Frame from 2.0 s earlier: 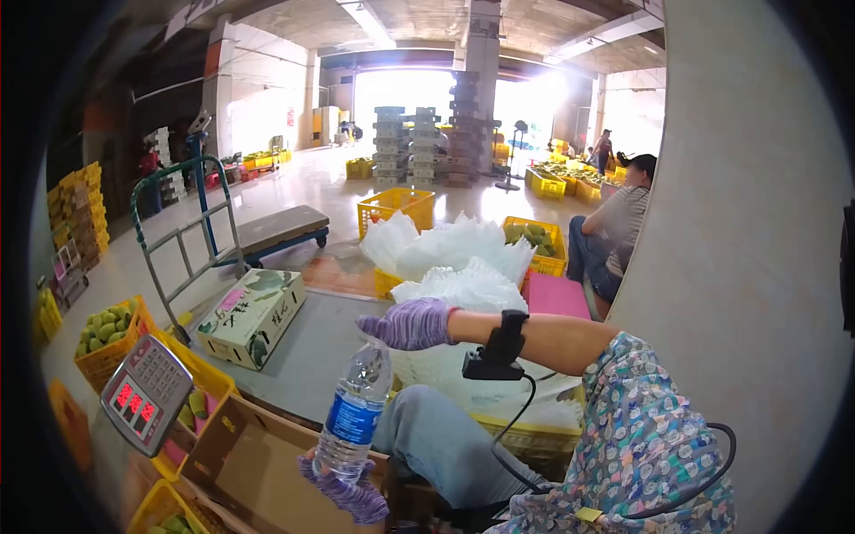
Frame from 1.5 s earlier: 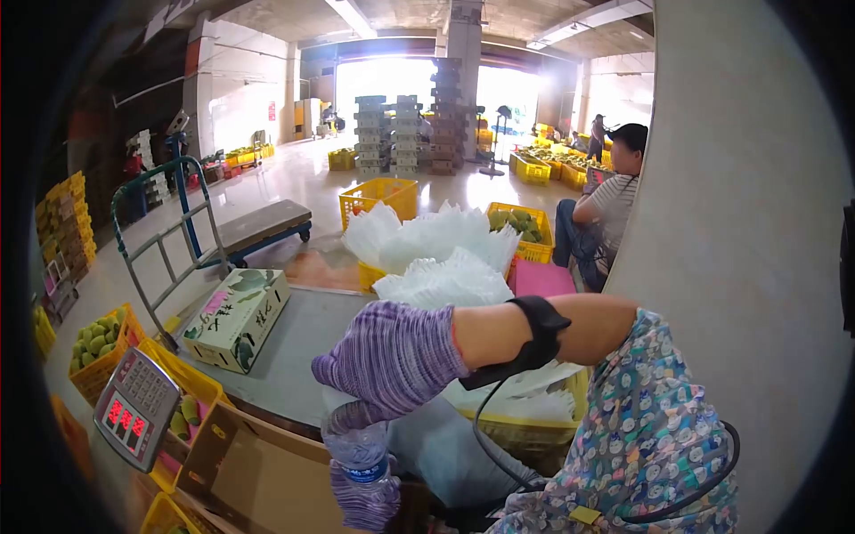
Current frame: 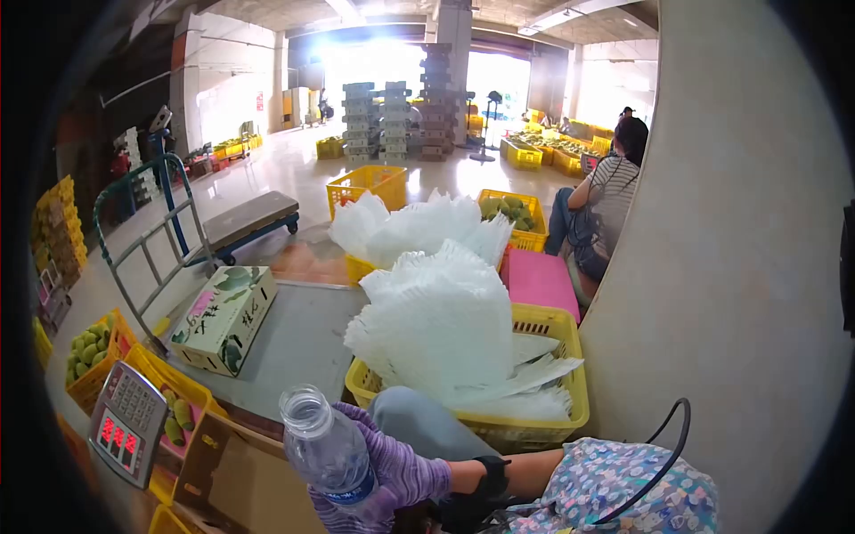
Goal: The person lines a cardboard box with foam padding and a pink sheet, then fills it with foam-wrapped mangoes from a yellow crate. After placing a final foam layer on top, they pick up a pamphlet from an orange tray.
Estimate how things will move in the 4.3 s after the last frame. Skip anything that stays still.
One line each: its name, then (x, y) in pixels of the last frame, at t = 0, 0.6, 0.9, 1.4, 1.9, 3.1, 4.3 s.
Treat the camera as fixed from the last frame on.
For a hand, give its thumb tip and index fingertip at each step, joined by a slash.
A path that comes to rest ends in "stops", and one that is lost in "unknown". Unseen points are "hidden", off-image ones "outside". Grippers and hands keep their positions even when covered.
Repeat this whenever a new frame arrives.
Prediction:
clear plastic water bottle with blue label: (329, 451) (332, 453) (349, 456) (368, 466) (384, 518) (423, 531) outside
left hand: (381, 487)/(338, 456) (392, 476)/(348, 436) (400, 470)/(357, 430) (314, 477)/(308, 458) outside outside outside
right hand: (355, 504)/(323, 421) (336, 480)/(327, 427) (362, 433)/(340, 417) (359, 511)/(344, 440) outside/(326, 479) outside/(349, 509) outside

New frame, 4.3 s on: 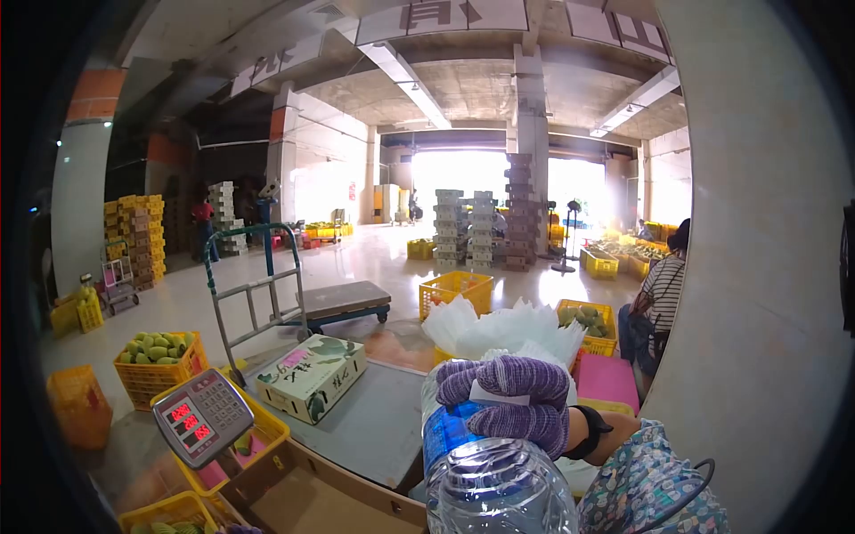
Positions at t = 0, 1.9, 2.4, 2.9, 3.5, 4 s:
clear plastic water bottle with blue label: (488, 467) hidden hidden (482, 452) stops

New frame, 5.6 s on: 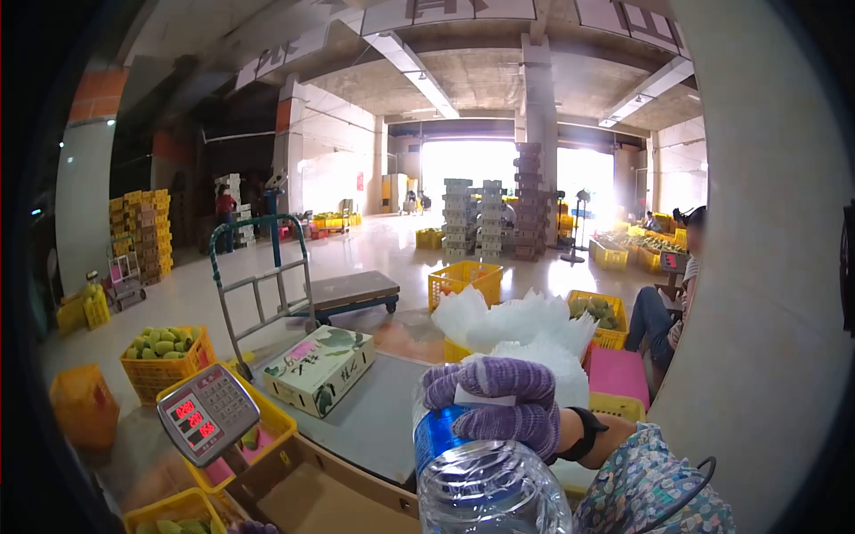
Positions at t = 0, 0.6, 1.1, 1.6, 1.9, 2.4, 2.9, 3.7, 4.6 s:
clear plastic water bottle with blue label: (481, 467) (323, 500) (318, 493) (342, 489) (347, 487) (351, 490) (344, 493) outside hidden
white bottle cap: hidden hidden hidden hidden hidden (321, 440) (324, 442) outside hidden
left hand: (228, 523)/outside (318, 513)/(344, 495) (310, 522)/(335, 506) (314, 520)/(354, 509) (313, 516)/(347, 505) (311, 515)/(344, 505) (307, 517)/(332, 505) outside unknown
right hand: (469, 454)/(442, 401) outside/(317, 480) (339, 482)/(320, 458) (355, 473)/(338, 455) (349, 424)/(325, 403) (335, 442)/(311, 431) (335, 449)/(315, 429) outside (391, 531)/(367, 530)

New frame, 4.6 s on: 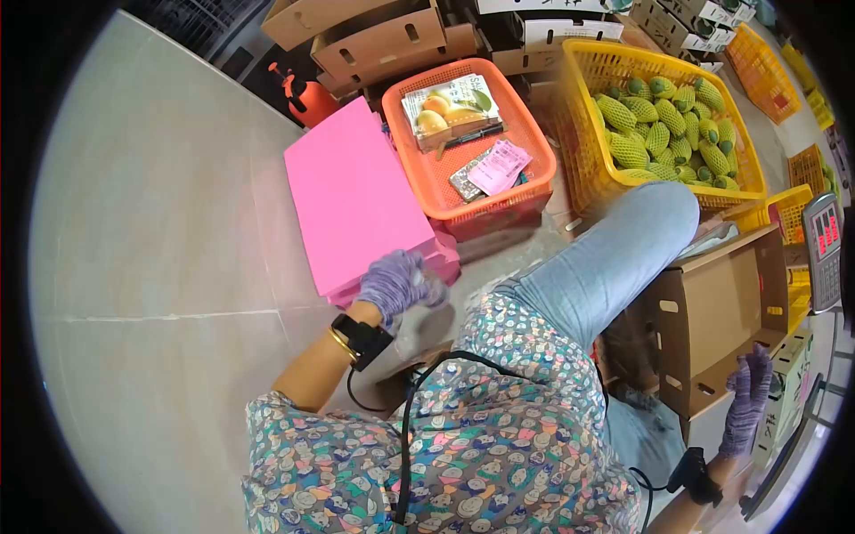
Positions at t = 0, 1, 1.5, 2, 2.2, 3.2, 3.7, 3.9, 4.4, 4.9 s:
clear plastic water bottle with blue label: (427, 286) hidden hidden hidden hidden hidden hidden hidden (409, 321) hidden
white foam mesh sheet: outside outside outside hidden (800, 417) (722, 312) stops
left hand: (431, 289)/(417, 272) (499, 176)/(502, 157) (746, 324)/(760, 313) (746, 419)/(756, 424) (790, 357)/(782, 371) (706, 282)/(708, 268) (716, 278)/(715, 269) (707, 293)/(714, 276) (708, 304)/(713, 291) (401, 182)/(371, 182)
right hand: (742, 369)/(753, 348) (691, 449)/(698, 444) (658, 514)/(649, 525) unknown

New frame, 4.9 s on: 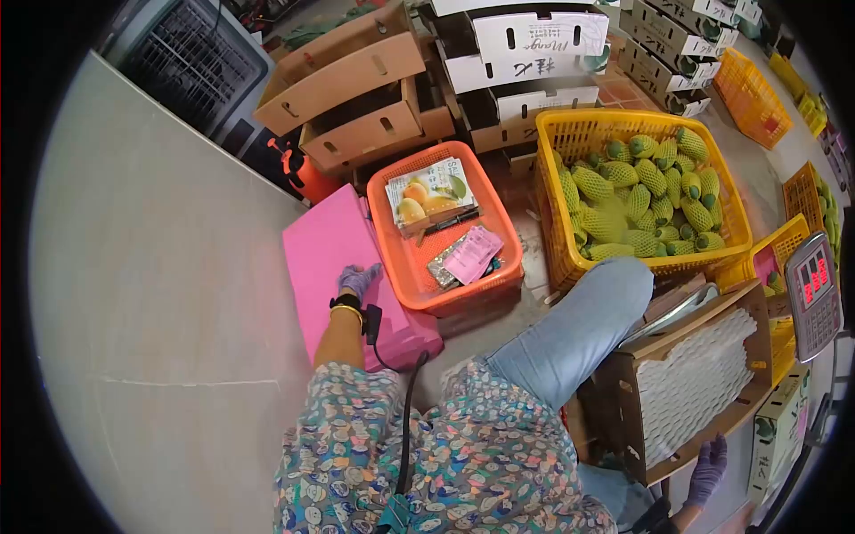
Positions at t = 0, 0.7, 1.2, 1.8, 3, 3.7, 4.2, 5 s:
pink sheet: (334, 274) (333, 271) (387, 255) (814, 408) (705, 376) (702, 369) stops
green mango in yellow foam net: hidden hidden hidden hidden hidden hidden (601, 229) (705, 237)
left hand: (383, 269)/(358, 267) (374, 265)/(362, 265) (335, 189)/(345, 177) unknown
right hand: (705, 445)/(716, 433) (685, 458)/(696, 446) (678, 442)/(691, 429) (781, 462)/(782, 434) (677, 423)/(676, 420) (663, 373)/(701, 349) (635, 388)/(673, 355) (699, 290)/(732, 267)

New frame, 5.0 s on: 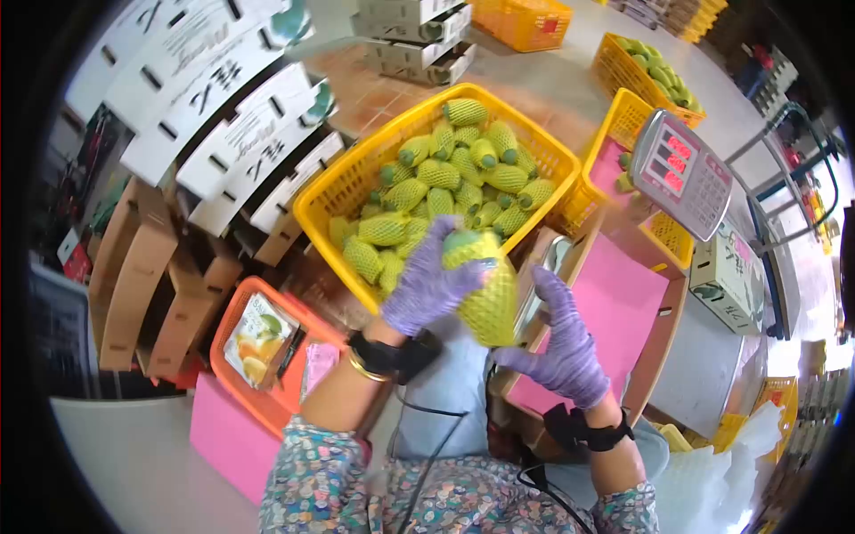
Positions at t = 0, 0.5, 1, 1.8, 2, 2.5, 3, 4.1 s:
green mango in yellow foam net: (482, 286) (511, 427) (537, 441) (624, 429) (625, 431) (619, 453) (642, 431) (652, 388)
yellow crate of foam-wrapped mangoes: (430, 190) (430, 190) (430, 190) (430, 190) (430, 190) (433, 205) (429, 214) (433, 245)
left hand: (487, 275)/(465, 229) (531, 430)/(524, 388) (374, 346)/(367, 329) (315, 368)/(312, 362) (317, 345)/(302, 319) (380, 300)/(378, 300) (370, 328)/(368, 327) (517, 362)/(534, 328)
right hand: (511, 339)/(546, 278) (527, 451)/(519, 403) (546, 464)/(548, 397) (644, 441)/(625, 415) (644, 443)/(628, 416) (638, 463)/(631, 428) (656, 441)/(650, 409) (663, 386)/(663, 364)

